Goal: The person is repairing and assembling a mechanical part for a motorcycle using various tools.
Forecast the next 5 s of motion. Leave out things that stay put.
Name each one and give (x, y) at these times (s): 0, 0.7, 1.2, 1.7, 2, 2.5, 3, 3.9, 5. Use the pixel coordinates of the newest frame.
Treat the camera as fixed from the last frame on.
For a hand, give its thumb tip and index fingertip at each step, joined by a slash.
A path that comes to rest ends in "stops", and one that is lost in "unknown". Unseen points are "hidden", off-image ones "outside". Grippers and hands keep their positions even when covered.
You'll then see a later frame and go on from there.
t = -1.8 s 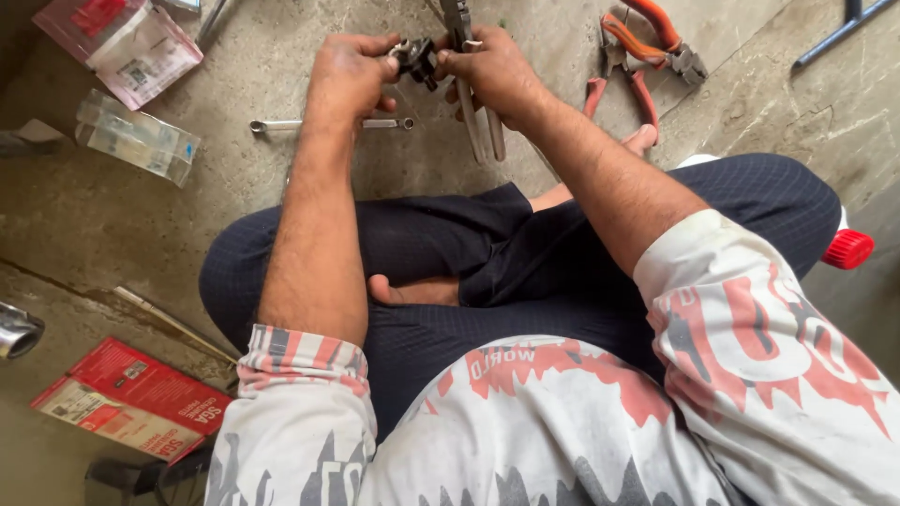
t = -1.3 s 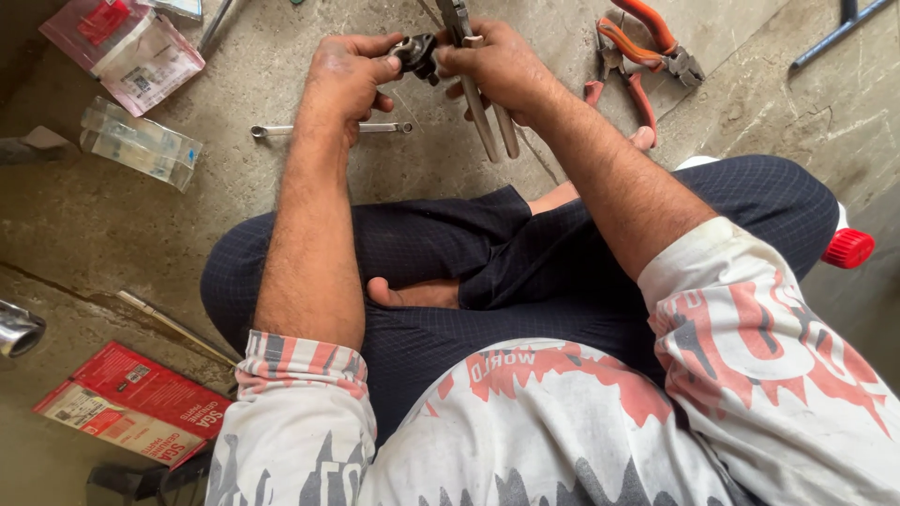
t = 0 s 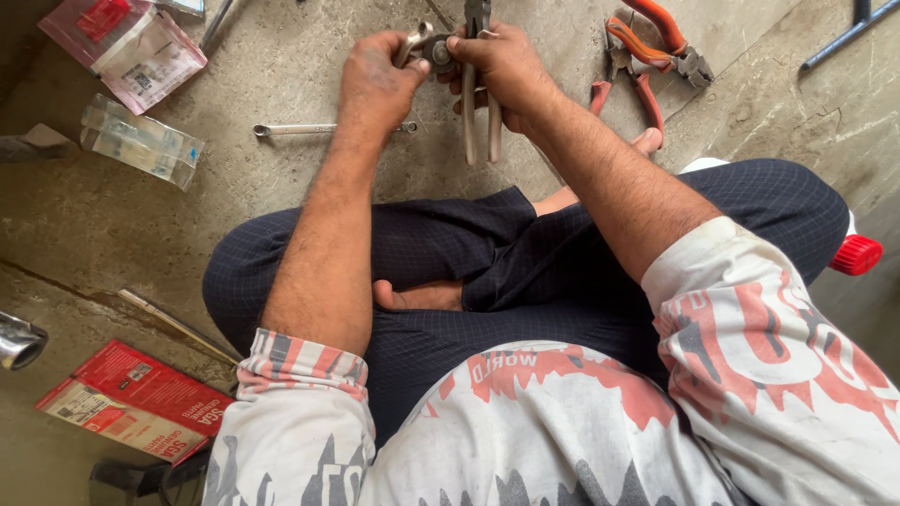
silver offset ring spanner: (411, 45) (389, 157) (407, 40) (407, 39) (412, 46) (417, 58) (416, 52) (423, 63) (423, 72)
long-nose pliers with faded pink handles: (480, 77) (486, 70) (457, 67) (458, 64) (458, 69) (479, 58) (478, 62) (478, 59) (469, 69)
left hand: (423, 66)/(416, 50) (423, 63)/(432, 58) (429, 63)/(434, 67) (427, 65)/(432, 64) (429, 69)/(432, 68) (431, 79)/(425, 63) (419, 70)/(429, 69) (419, 76)/(411, 63) (418, 86)/(419, 84)
right hand: (453, 41)/(455, 39) (465, 69)/(472, 32) (472, 107)/(473, 66) (472, 108)/(473, 69) (477, 110)/(478, 66) (455, 49)/(467, 30) (455, 44)/(466, 38) (458, 42)/(469, 33) (478, 108)/(484, 66)

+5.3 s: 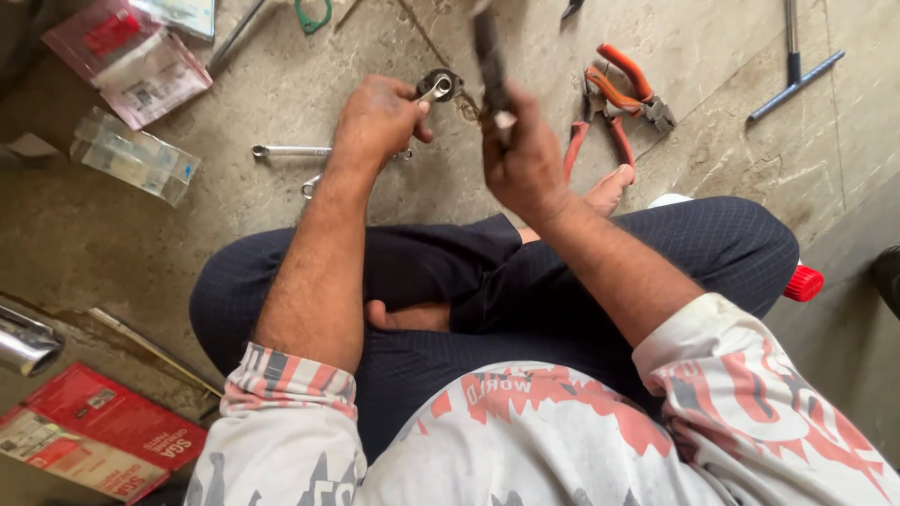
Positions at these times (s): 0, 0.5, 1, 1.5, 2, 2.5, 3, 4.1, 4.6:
long-nose pliers with faded pink handles: (495, 87) (465, 110) (480, 83) (463, 99) (485, 92) (464, 103) (473, 89) (540, 55) (540, 55)
right hand: (486, 125)/(492, 88) (482, 144)/(481, 105) (480, 122)/(482, 83) (480, 132)/(480, 100) (479, 114)/(482, 80) (476, 135)/(478, 99) (476, 125)/(484, 90) (452, 83)/(450, 33) (441, 93)/(438, 58)

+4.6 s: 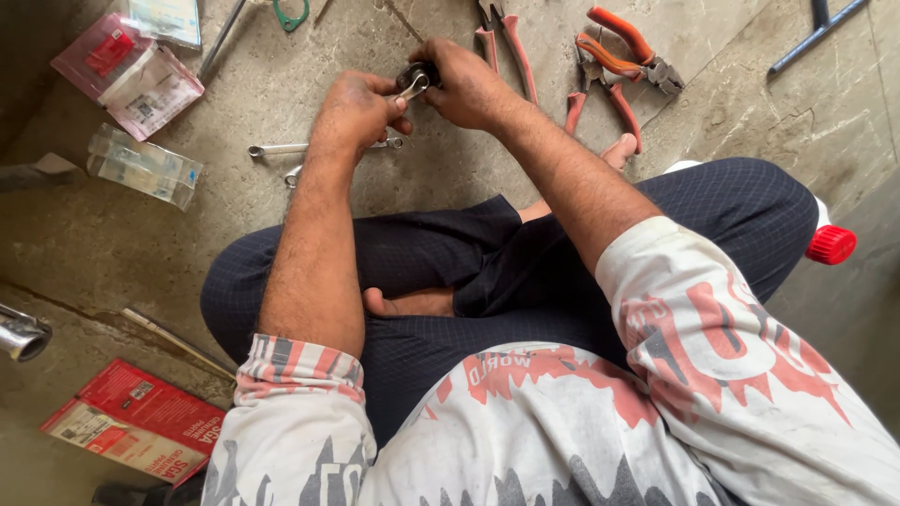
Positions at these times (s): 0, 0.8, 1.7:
small black round mechanical part: (419, 79) (419, 78) (468, 175)
silver offset ring spanner: (408, 93) (397, 100) (391, 129)
left hand: (404, 101)/(406, 92) (398, 111)/(400, 101) (465, 221)/(455, 117)
right hand: (425, 92)/(418, 58) (427, 100)/(426, 60) (470, 184)/(513, 181)

